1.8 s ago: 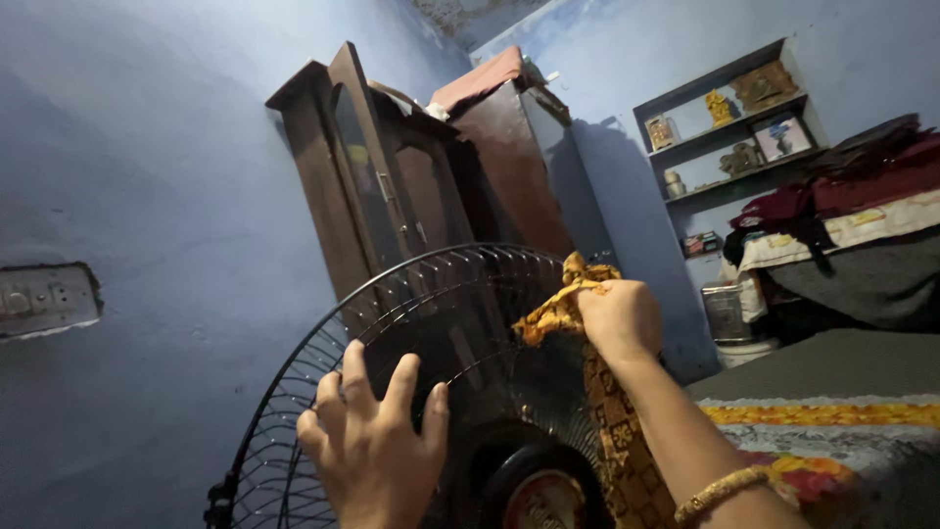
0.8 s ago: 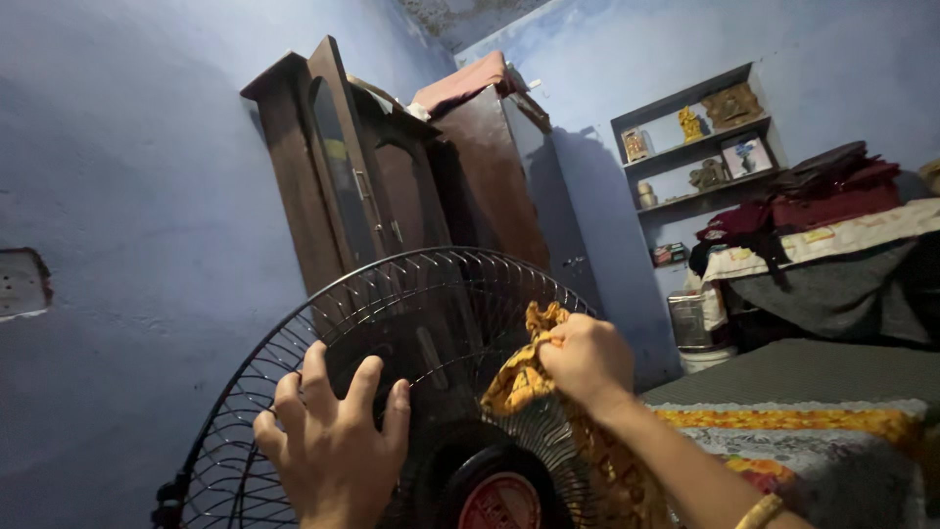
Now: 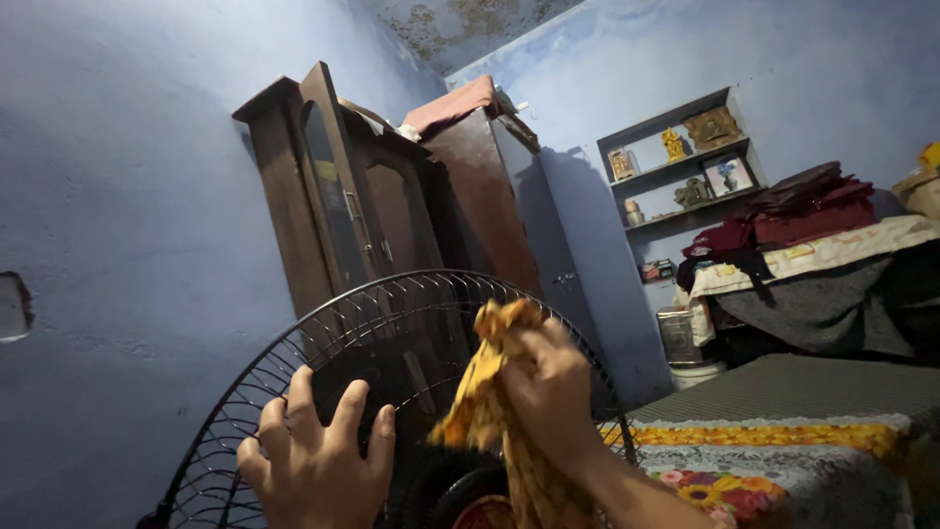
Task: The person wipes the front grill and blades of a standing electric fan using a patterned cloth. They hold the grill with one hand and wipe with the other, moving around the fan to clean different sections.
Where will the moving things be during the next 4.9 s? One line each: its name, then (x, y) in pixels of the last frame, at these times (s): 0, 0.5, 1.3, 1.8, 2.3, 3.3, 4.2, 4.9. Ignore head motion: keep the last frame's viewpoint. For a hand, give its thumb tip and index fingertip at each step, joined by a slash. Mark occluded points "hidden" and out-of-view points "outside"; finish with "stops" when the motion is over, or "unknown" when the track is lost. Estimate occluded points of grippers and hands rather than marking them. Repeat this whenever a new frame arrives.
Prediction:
orange patterned cloth: (492, 389) (456, 395) (540, 398) (534, 400) (533, 406) (487, 391) (481, 394) (439, 429)
black standing fan: (419, 441) (412, 448) (426, 446) (428, 421) (426, 427) (417, 458) (413, 477) (404, 480)
right hand: (516, 355)/(509, 333) (463, 386)/(478, 346) (544, 373)/(557, 361) (544, 387)/(559, 362) (544, 389)/(559, 366) (495, 373)/(498, 353) (491, 370)/(501, 347) (447, 424)/(462, 393)

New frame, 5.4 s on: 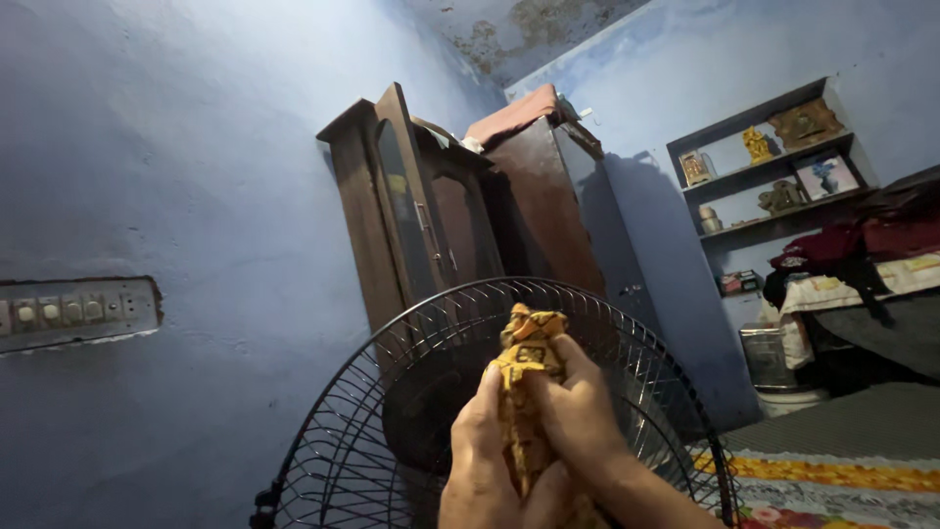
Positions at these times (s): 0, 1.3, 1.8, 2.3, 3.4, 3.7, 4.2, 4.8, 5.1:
orange patterned cloth: (526, 382) (350, 385) (404, 373) (393, 384) (436, 413) (428, 409) (487, 401) (519, 412) (445, 472)
black standing fan: (492, 441) (500, 457) (501, 453) (509, 476) (525, 479) (513, 483) (503, 488) stops
left hand: (558, 460)/(482, 365) (402, 416)/(379, 392) (447, 411)/(437, 411) (471, 428)/(452, 401) (512, 470)/(495, 428) (472, 450)/(476, 410) (534, 452)/(549, 421) (550, 470)/(556, 454) (426, 404)/(434, 393)
right hand: (517, 361)/(514, 350) (533, 378)/(554, 330) (539, 379)/(549, 336) (550, 390)/(550, 345) (588, 367)/(625, 335) (579, 382)/(614, 342) (591, 388)/(606, 346) (597, 392)/(604, 349) (598, 399)/(604, 354)

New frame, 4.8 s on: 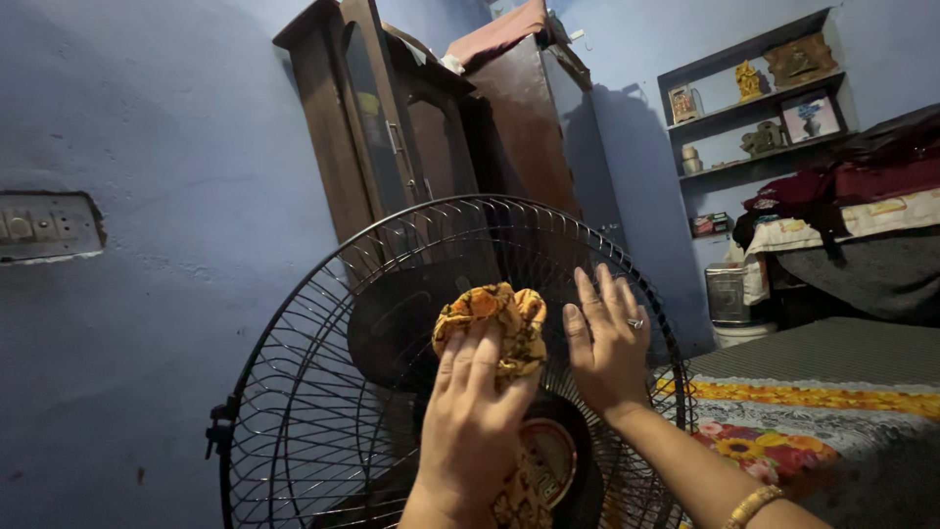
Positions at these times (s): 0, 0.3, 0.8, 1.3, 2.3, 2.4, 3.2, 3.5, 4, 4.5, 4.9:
orange patterned cloth: (493, 326) (417, 383) (372, 273) (497, 318) (377, 287) (405, 289) (365, 419) (374, 327) (388, 346) (302, 449) (308, 465)
left hand: (521, 380)/(528, 366) (398, 318)/(406, 307) (412, 303)/(416, 270) (529, 371)/(542, 343) (406, 324)/(406, 291) (437, 322)/(452, 301) (326, 336)/(319, 305) (406, 358)/(406, 341) (399, 347)/(406, 336) (239, 364)/(231, 333) (259, 353)/(252, 333)
right hand: (571, 310)/(581, 269) (572, 316)/(580, 274) (573, 327)/(578, 284) (570, 314)/(580, 275) (541, 307)/(566, 262) (531, 311)/(557, 261) (503, 346)/(523, 278) (512, 339)/(527, 279) (514, 340)/(527, 283) (518, 341)/(550, 274) (536, 336)/(558, 271)

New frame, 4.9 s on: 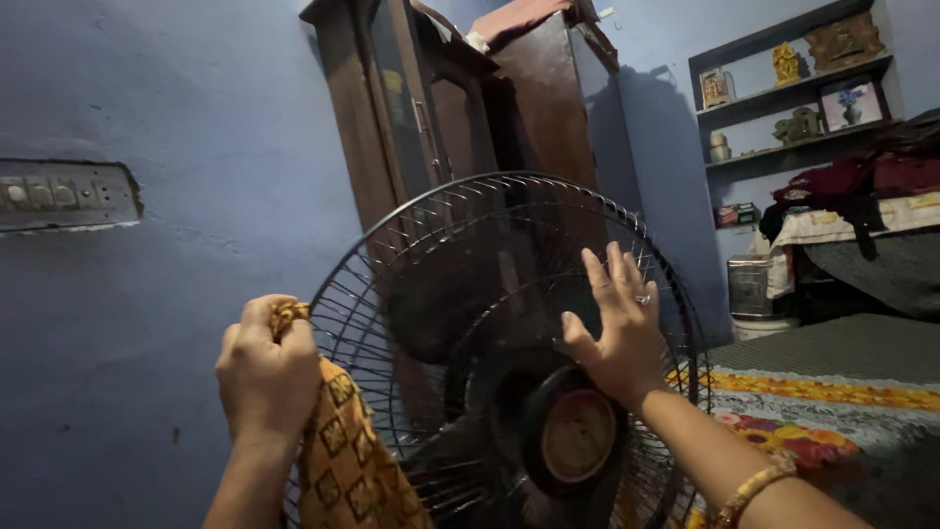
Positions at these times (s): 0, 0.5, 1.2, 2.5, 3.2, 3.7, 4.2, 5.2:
orange patterned cloth: (341, 433) (396, 408) (422, 399) (471, 419) (455, 439) (459, 432) (448, 429) (463, 436)
black standing fan: (507, 375) (515, 357) (519, 363) (517, 386) (513, 384) (516, 386) (511, 383) (508, 386)
left hand: (294, 323)/(287, 304) (359, 315)/(364, 278) (414, 318)/(406, 275) (466, 308)/(482, 285) (438, 344)/(427, 295) (414, 310)/(425, 261) (419, 343)/(413, 297) (437, 333)/(425, 277)
right hand: (567, 317)/(592, 252) (610, 287)/(611, 252) (488, 281)/(494, 221) (493, 293)/(513, 230) (495, 300)/(513, 238) stops

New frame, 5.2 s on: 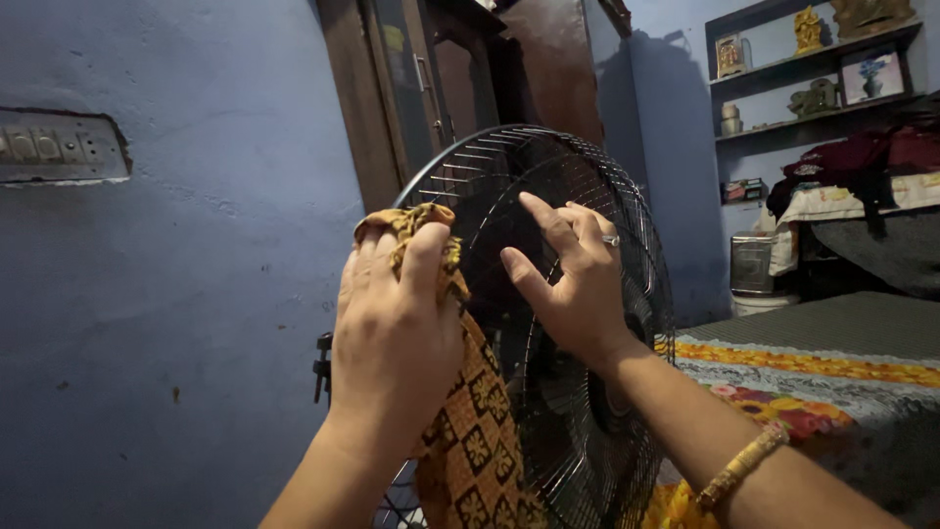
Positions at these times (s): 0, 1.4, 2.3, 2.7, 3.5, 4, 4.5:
orange patterned cloth: (470, 389) (523, 337) (479, 340) (420, 357) (458, 300) (526, 400) (527, 349)
black standing fan: (514, 345) (500, 345) (505, 348) (501, 349) (511, 337) (501, 339) (499, 331)
left hand: (445, 287)/(435, 227) (550, 396)/(555, 359) (500, 383)/(503, 358) (448, 385)/(443, 348) (495, 350)/(501, 302) (559, 444)/(545, 440) (561, 365)/(552, 365)
right hand: (507, 258)/(528, 200) (521, 256)/(526, 214) (526, 259)/(528, 220) stops

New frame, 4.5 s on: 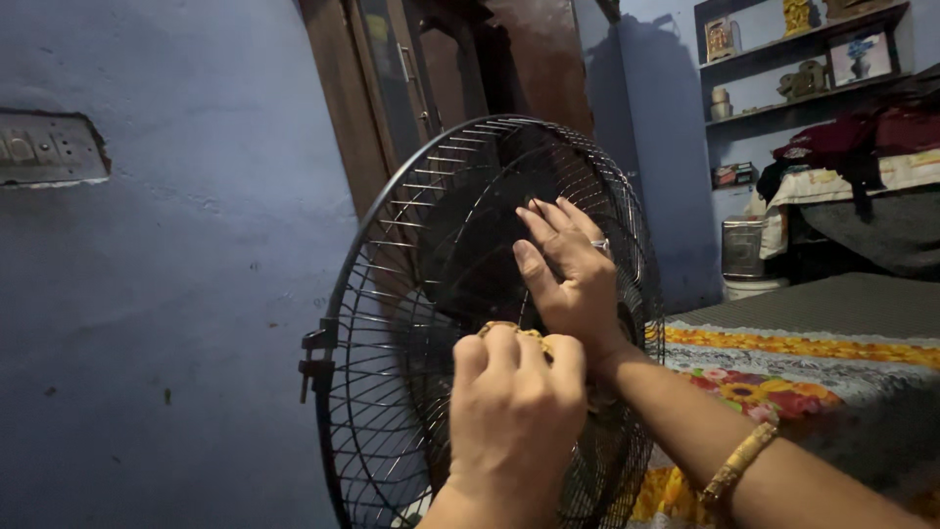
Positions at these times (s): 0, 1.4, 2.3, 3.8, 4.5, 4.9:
orange patterned cloth: (521, 341) (543, 376) (622, 319) (559, 324) (571, 339) (575, 313)
black standing fan: (492, 323) (473, 324) (493, 317) (469, 303) (481, 305) (479, 306)
left hand: (556, 356)/(546, 356) (506, 304)/(523, 255) (434, 217)/(405, 200) (453, 249)/(385, 188) stops
right hand: (520, 248)/(523, 212) (563, 223)/(552, 256) (623, 152)/(584, 180) (516, 220)/(514, 211) (535, 247)/(534, 235) (529, 167)/(535, 161)

